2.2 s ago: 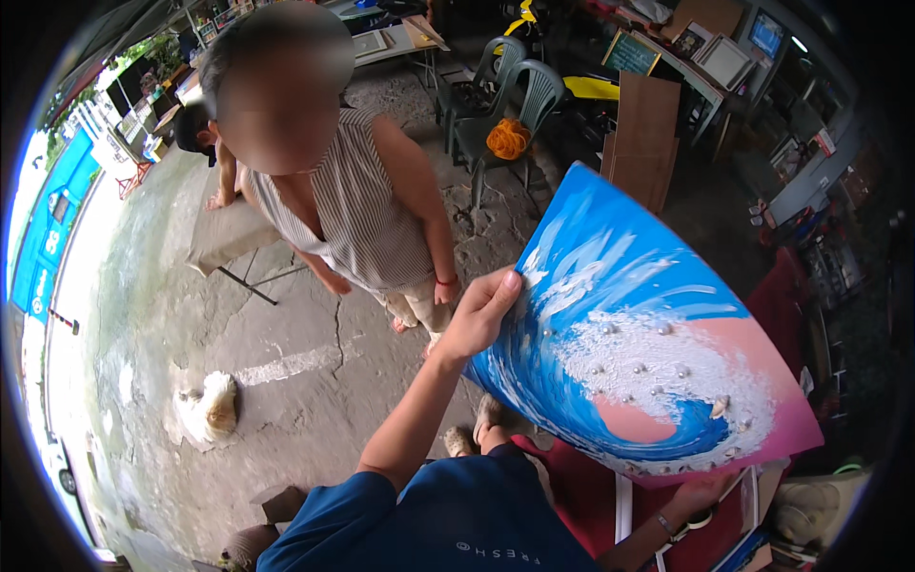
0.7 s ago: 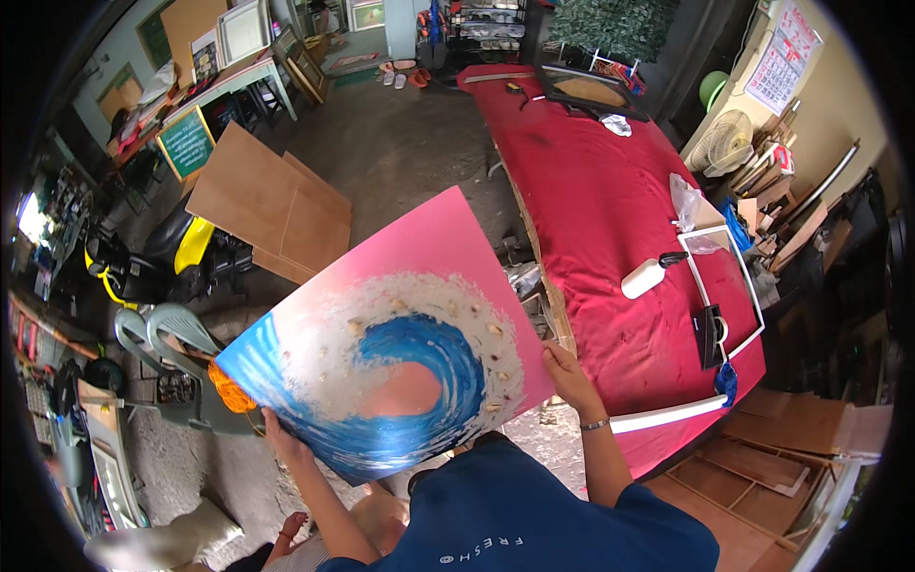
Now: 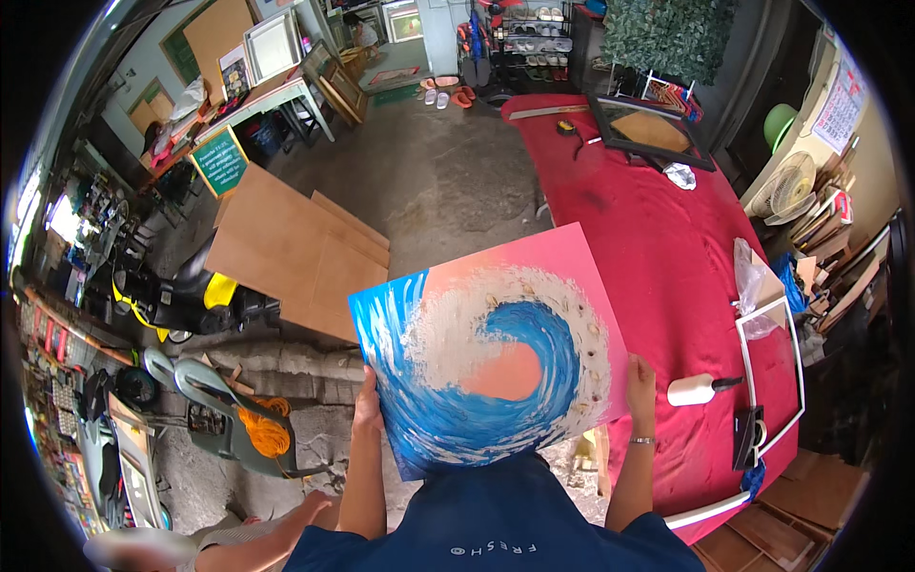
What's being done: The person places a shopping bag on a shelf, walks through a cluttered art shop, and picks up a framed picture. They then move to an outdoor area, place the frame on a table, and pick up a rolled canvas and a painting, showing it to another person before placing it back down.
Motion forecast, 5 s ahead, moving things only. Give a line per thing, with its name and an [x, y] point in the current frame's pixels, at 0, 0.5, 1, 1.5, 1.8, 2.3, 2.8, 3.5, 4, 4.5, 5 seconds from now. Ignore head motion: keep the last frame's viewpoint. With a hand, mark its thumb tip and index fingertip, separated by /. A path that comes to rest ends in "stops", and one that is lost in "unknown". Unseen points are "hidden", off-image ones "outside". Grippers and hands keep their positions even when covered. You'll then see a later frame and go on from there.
blue and pink wave painting: [489, 357] [543, 273] [610, 249] [615, 254] stops
left hand: [368, 367]/[396, 362] [442, 284]/[461, 285] [535, 245]/[550, 254] [545, 254]/[553, 267] [555, 259]/[562, 267] [556, 272]/[558, 286] [556, 272]/[558, 288] [562, 278]/[563, 297] [561, 271]/[559, 296] stops
right hand: [634, 358]/[623, 361] [660, 332]/[659, 334] [626, 365]/[644, 361] [623, 367]/[641, 362] [625, 362]/[643, 360] [627, 359]/[641, 357] [628, 358]/[641, 356] [629, 360]/[641, 361] stops

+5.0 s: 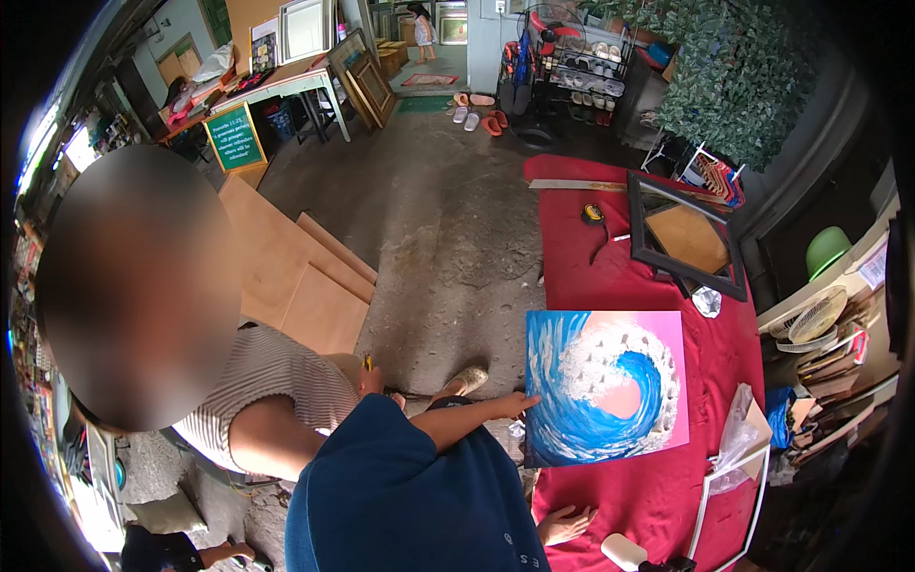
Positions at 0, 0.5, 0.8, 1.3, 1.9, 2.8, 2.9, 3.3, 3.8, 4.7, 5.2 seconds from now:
blue and pink wave painting: [608, 386] [609, 385] [606, 385] [606, 385] [606, 385] [606, 385] [606, 385] [606, 385] [604, 390] [664, 339] [680, 238]
left hand: [540, 396]/[536, 412] [541, 397]/[535, 411] [523, 412]/[520, 431] [498, 448]/[488, 444] [416, 377]/[409, 379] [453, 372]/[452, 376] [455, 377]/[451, 381] [498, 387]/[504, 383] [516, 384]/[513, 393] [560, 326]/[573, 326] [646, 252]/[652, 252]
right hand: [578, 508]/[589, 509] [579, 507]/[590, 508] [577, 507]/[590, 507] [570, 510]/[588, 509] [450, 496]/[445, 498] [486, 504]/[481, 504] [475, 515]/[470, 514] [452, 509]/[448, 507] [431, 464]/[425, 465] [439, 461]/[434, 462] [446, 454]/[437, 452]

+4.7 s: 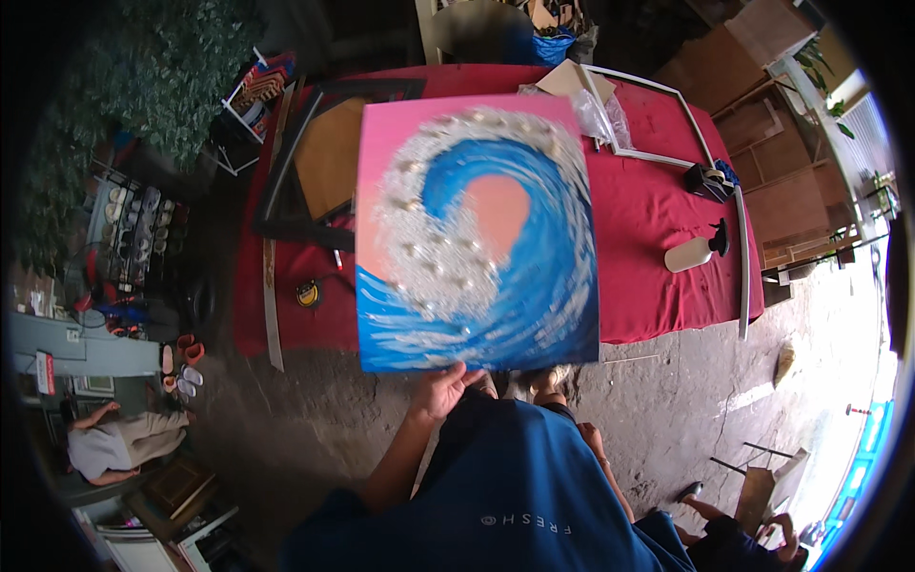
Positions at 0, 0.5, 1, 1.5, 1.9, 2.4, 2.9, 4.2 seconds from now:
blue and pink wave painting: [479, 229] [334, 169] stops
white spray bottle with black trigger: [692, 253] [692, 253] [692, 253] [692, 253] [693, 252] [746, 220] stops
left hand: [459, 365]/[458, 349] [352, 227]/[352, 217] [358, 237]/[373, 232] [486, 300]/[488, 301] [589, 300]/[581, 278] [604, 331]/[584, 278] [614, 320]/[592, 274] [364, 210]/[357, 201]
right hand: [577, 426]/[576, 427] [572, 425]/[569, 430] [574, 419]/[573, 423] [639, 350]/[658, 347] [674, 261]/[700, 252] [737, 216]/[752, 218] [728, 210]/[746, 218] [639, 255]/[647, 245]

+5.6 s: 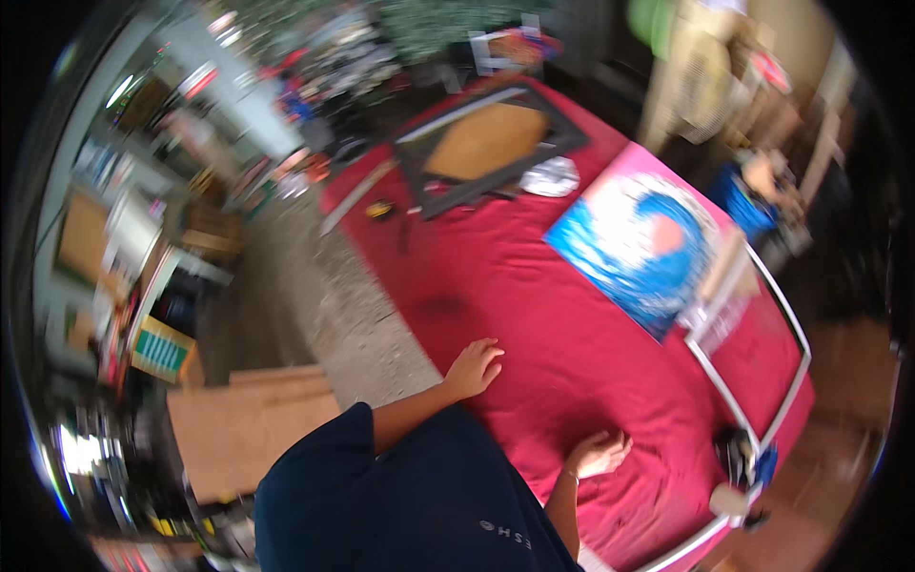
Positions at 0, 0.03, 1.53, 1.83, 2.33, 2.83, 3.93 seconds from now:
left hand: [498, 369]/[498, 350] [483, 378]/[484, 353] [381, 494]/[384, 499] [297, 373]/[304, 379] [284, 321]/[293, 326] [239, 345]/[245, 347] [195, 302]/[201, 306]
right hand: [611, 433]/[624, 433] [610, 433]/[623, 433] [392, 398]/[412, 380] [352, 358]/[368, 344] [323, 312]/[334, 312] [285, 224]/[288, 228] [228, 245]/[233, 245]

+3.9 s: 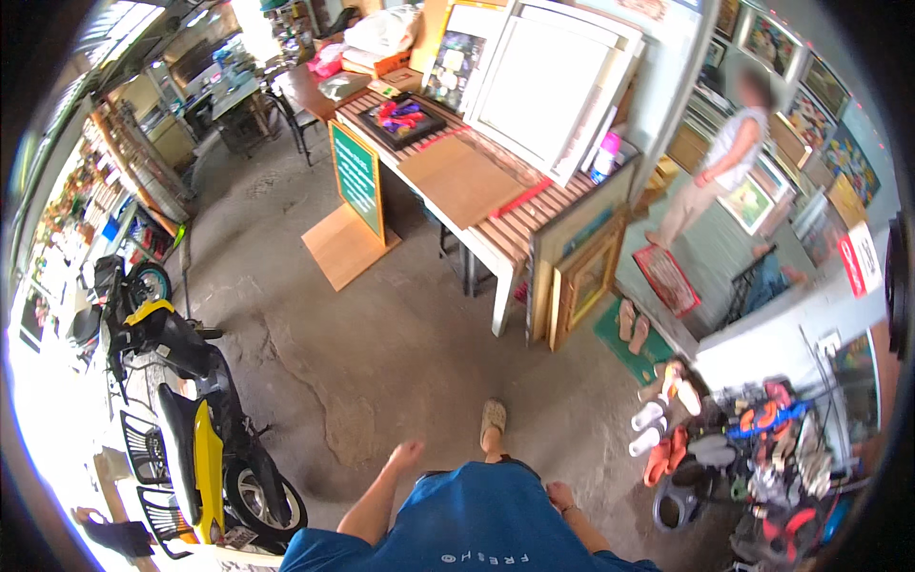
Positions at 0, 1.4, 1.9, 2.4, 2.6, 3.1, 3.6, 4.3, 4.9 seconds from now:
brown backing board: [460, 179] [460, 179] [441, 179] [456, 169] stops
small white glazed picture frame: [545, 94] [545, 94] [545, 94] [545, 94] [545, 94] [545, 94] [545, 94] [540, 82] [532, 77]
left hand: [424, 444]/[420, 446] [373, 235]/[375, 244] [416, 197]/[417, 208] [429, 191]/[430, 202] [427, 194]/[427, 205] [381, 206]/[382, 214] [347, 230]/[349, 239] stops
right hand: [548, 483]/[550, 486] [459, 172]/[466, 167] [476, 161]/[485, 159] [484, 145]/[491, 144] [473, 156]/[480, 152] [492, 115]/[501, 108] [559, 36]/[566, 28] [565, 38]/[567, 32] [555, 36]/[564, 30]

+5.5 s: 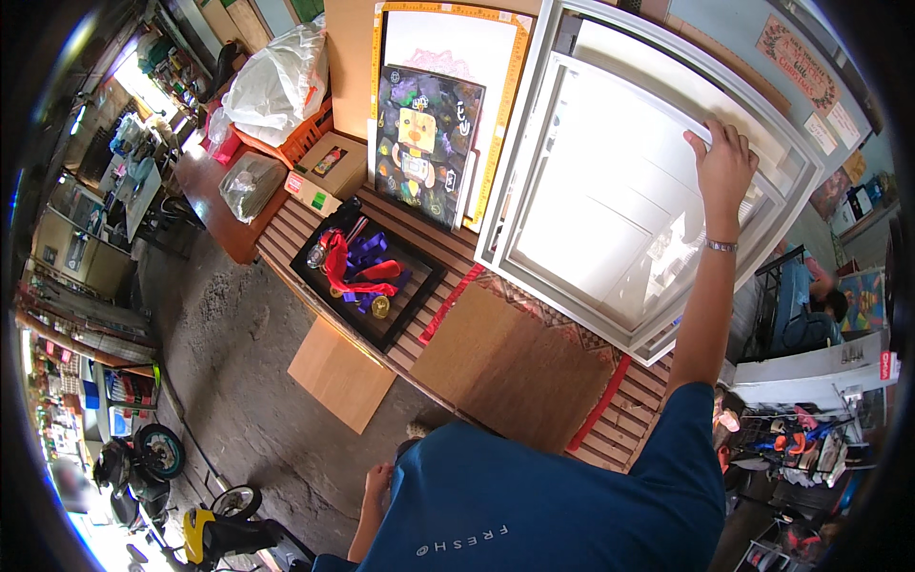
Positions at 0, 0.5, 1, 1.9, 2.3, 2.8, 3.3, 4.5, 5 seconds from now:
left hand: [388, 463]/[393, 469] [388, 464]/[394, 470] [390, 462]/[395, 467] [401, 400]/[405, 388] [438, 407]/[446, 390] [450, 404]/[459, 388] [458, 402]/[471, 393] [478, 473]/[481, 467] [483, 496]/[483, 487]
right hand: [692, 135]/[712, 124] [693, 129]/[704, 116] [698, 135]/[712, 118] [509, 431]/[522, 422] [501, 432]/[516, 425] [497, 433]/[512, 424] [484, 422]/[494, 420] [390, 505]/[383, 499] [409, 551]/[405, 543]

